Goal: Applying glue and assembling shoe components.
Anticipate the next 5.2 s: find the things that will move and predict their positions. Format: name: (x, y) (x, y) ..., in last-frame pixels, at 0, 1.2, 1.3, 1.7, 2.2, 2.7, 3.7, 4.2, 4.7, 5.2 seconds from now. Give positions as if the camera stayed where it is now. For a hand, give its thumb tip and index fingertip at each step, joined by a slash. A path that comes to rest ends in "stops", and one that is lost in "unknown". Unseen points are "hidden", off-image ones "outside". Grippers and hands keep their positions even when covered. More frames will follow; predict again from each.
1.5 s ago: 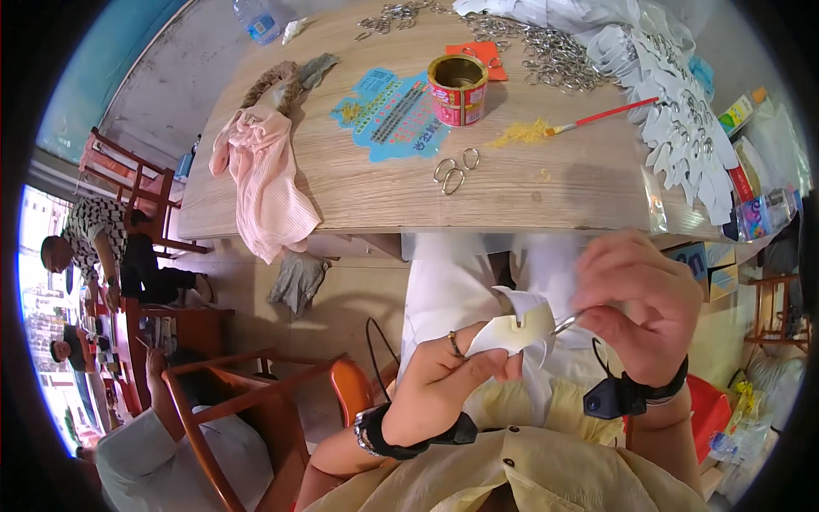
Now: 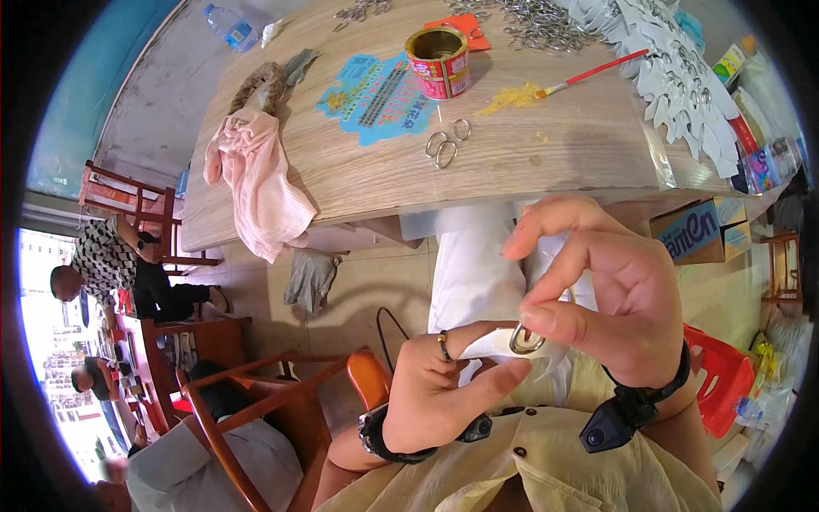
white leather shoe piece: (496, 344) (485, 351) (488, 349) (492, 340) (490, 320) (500, 334) (507, 367) (514, 378) (524, 399) (512, 382)
silver metal ring buckle: (526, 339) (516, 343) (519, 341) (521, 333) (515, 309) (527, 324) (529, 359) (530, 374) (541, 399) (529, 405)
left hand: (521, 368)/(526, 335) (515, 363)/(510, 352) (521, 360)/(518, 346) (518, 352)/(515, 342) (514, 331)/(521, 328) (530, 348)/(526, 325) (524, 381)/(526, 360) (523, 395)/(529, 371) (520, 401)/(535, 381) (516, 389)/(517, 354)
right hand: (532, 331)/(542, 313) (521, 336)/(544, 322) (525, 333)/(550, 321) (527, 321)/(546, 316) (556, 299)/(561, 299) (540, 331)/(559, 324) (548, 320)/(544, 331) (537, 367)/(529, 355) (545, 394)/(513, 376) (537, 406)/(508, 374)

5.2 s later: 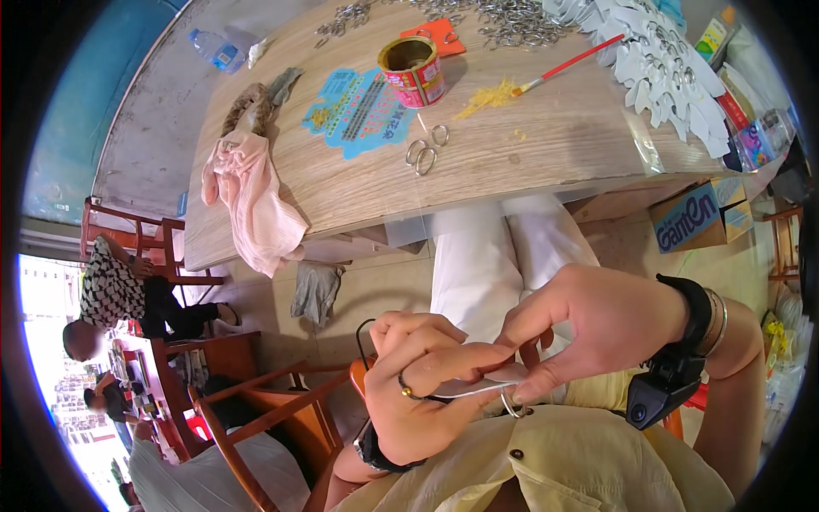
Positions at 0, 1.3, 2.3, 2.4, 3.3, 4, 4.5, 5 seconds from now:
white leather shoe piece: (496, 380) (462, 334) (456, 339) (458, 337) (481, 358) (477, 341) (471, 326) (444, 303)
silver metal ring buckle: (514, 402) (495, 329) (490, 332) (489, 330) (514, 358) (512, 340) (503, 325) (470, 292)
left hand: (503, 387)/(498, 352) (491, 349)/(476, 323) (486, 351)/(465, 330) (485, 350)/(468, 327) (504, 381)/(495, 343) (501, 359)/(492, 317) (495, 340)/(489, 317) (466, 316)/(458, 287)
right hand: (520, 403)/(493, 372) (510, 321)/(524, 305) (503, 327)/(520, 313) (505, 327)/(516, 314) (521, 363)/(484, 355) (525, 331)/(526, 325) (532, 310)/(527, 314) (494, 322)/(487, 309)

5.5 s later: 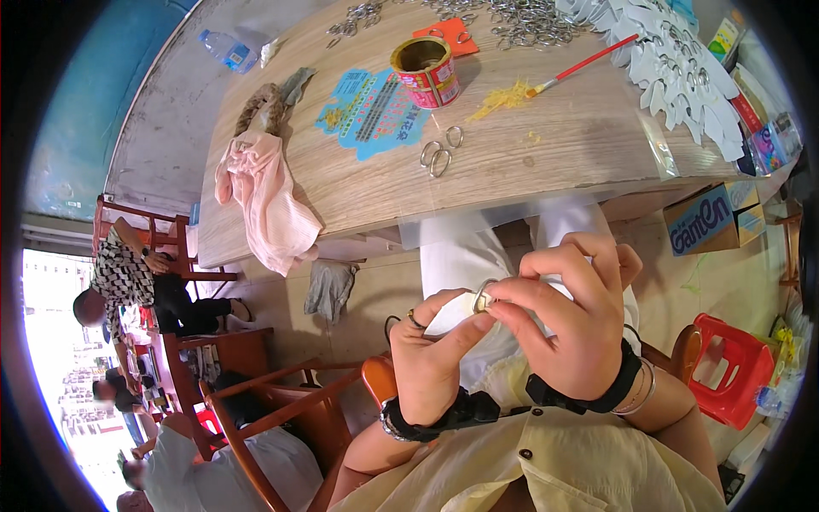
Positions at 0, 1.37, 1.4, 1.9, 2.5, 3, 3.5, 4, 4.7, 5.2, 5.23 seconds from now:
white leather shoe piece: (458, 311) (469, 313) (469, 312) (470, 312) (469, 309) (471, 311) (471, 312) (476, 319) (480, 321) stops
silver metal ring buckle: (485, 296) (497, 299) (497, 297) (493, 297) (498, 297) (497, 294) (498, 297) (501, 307) (501, 308) (490, 307) (487, 307)
left hand: (485, 321)/(477, 293) (495, 320)/(486, 296) (495, 320)/(485, 296) (496, 318)/(485, 296) (493, 318)/(486, 294) (496, 317)/(485, 296) (498, 321)/(486, 297) (498, 327)/(486, 307) (495, 328)/(482, 309) (482, 325)/(462, 319) (480, 324)/(460, 319)
right hand: (505, 314)/(508, 295) (508, 320)/(521, 306) (507, 320)/(520, 306) (507, 307)/(516, 300) (514, 311)/(522, 307) (504, 314)/(518, 303) (510, 312)/(521, 306) (508, 328)/(517, 318) (506, 328)/(514, 318) (490, 332)/(494, 323) (487, 333)/(492, 324)

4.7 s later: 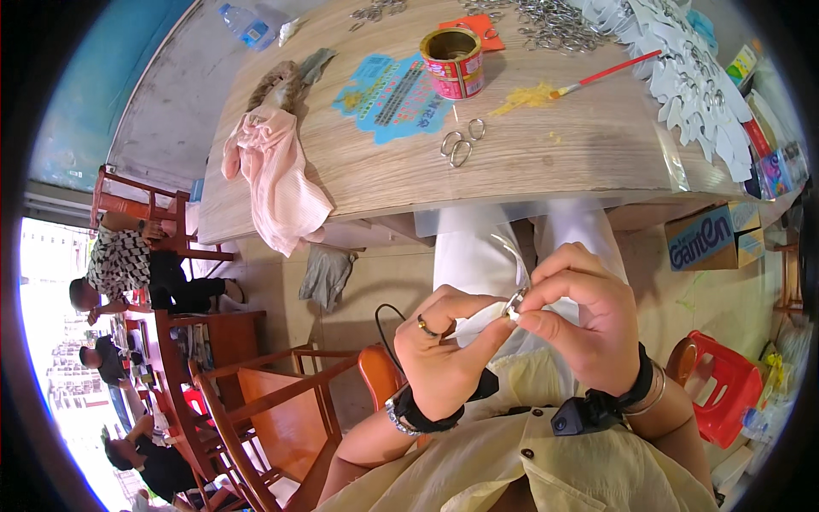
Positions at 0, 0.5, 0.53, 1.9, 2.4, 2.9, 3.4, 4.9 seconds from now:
white leather shoe piece: (493, 314) (497, 309) (497, 309) (497, 255) (507, 251) (509, 254) (504, 261) (527, 264)
silver metal ring buckle: (514, 302) (504, 300) (502, 300) (465, 275) (480, 263) (488, 274) (483, 286) (508, 306)
left hand: (505, 323)/(495, 303) (493, 319)/(475, 311) (491, 318)/(473, 311) (469, 309)/(449, 283) (436, 323)/(464, 279) (488, 326)/(485, 298) (471, 315)/(475, 303) (489, 321)/(488, 315)
right hand: (520, 323)/(528, 312) (505, 325)/(510, 316) (502, 326)/(507, 317) (471, 370)/(463, 302) (492, 335)/(486, 300) (519, 317)/(503, 300) (523, 323)/(500, 315) (513, 315)/(527, 307)

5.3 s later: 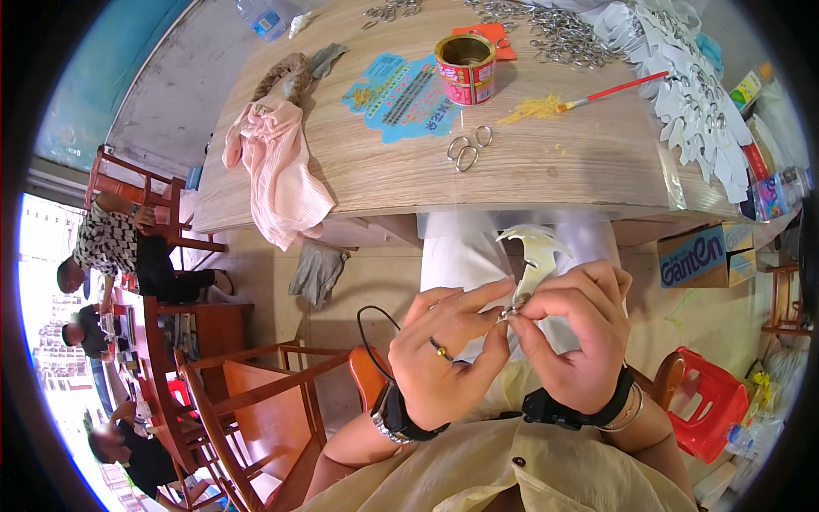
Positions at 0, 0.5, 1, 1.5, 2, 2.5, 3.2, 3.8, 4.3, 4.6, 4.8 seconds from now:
right hand: (520, 322)/(535, 320) (523, 334)/(531, 328) (523, 329)/(532, 323) (528, 326)/(538, 320) (521, 324)/(532, 312) (531, 328)/(534, 321) (539, 330)/(541, 322) (528, 321)/(533, 311) (534, 324)/(543, 316) stops

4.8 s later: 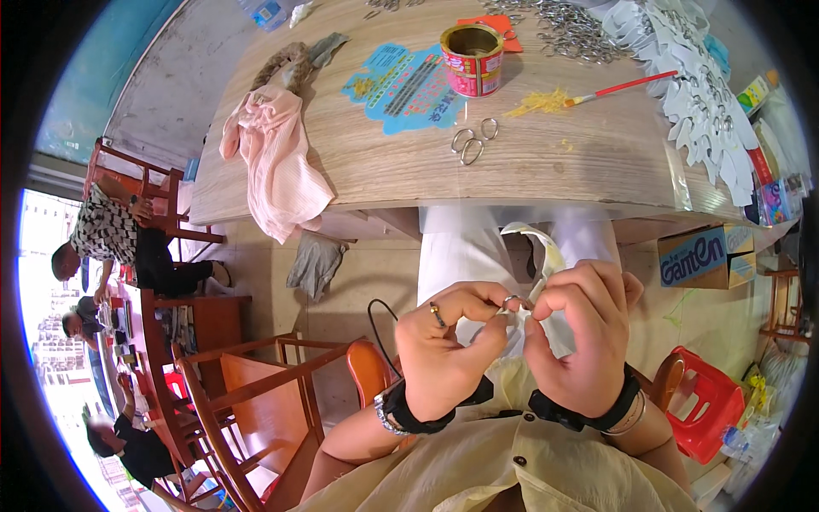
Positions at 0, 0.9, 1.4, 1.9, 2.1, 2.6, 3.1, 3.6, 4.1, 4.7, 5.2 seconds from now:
white leather shoe piece: (550, 266) (551, 264) (546, 262) (543, 269) (542, 270) (545, 270) (546, 270) (562, 304) (540, 328) (524, 361) (526, 368)
silver metal ring buckle: (513, 305) (518, 310) (516, 310) (513, 306) (513, 308) (516, 315) (519, 325) (525, 339) (528, 321) (527, 342) (528, 350)
left hand: (491, 324)/(494, 325) (502, 328)/(505, 319) (497, 323)/(501, 319) (499, 325)/(485, 328) (498, 329)/(489, 331) (504, 338)/(488, 344) (496, 349)/(490, 353) (508, 355)/(501, 362) (499, 343)/(507, 333) (503, 364)/(512, 354) (501, 368)/(507, 360)
right hand: (540, 326)/(548, 319) (518, 319)/(545, 311) (524, 314)/(543, 309) (537, 323)/(550, 318) (542, 324)/(558, 317) (554, 314)/(569, 308) (553, 317)/(567, 311) (552, 324)/(558, 302) (563, 327)/(560, 324) (553, 348)/(549, 343) (551, 356)/(547, 355)

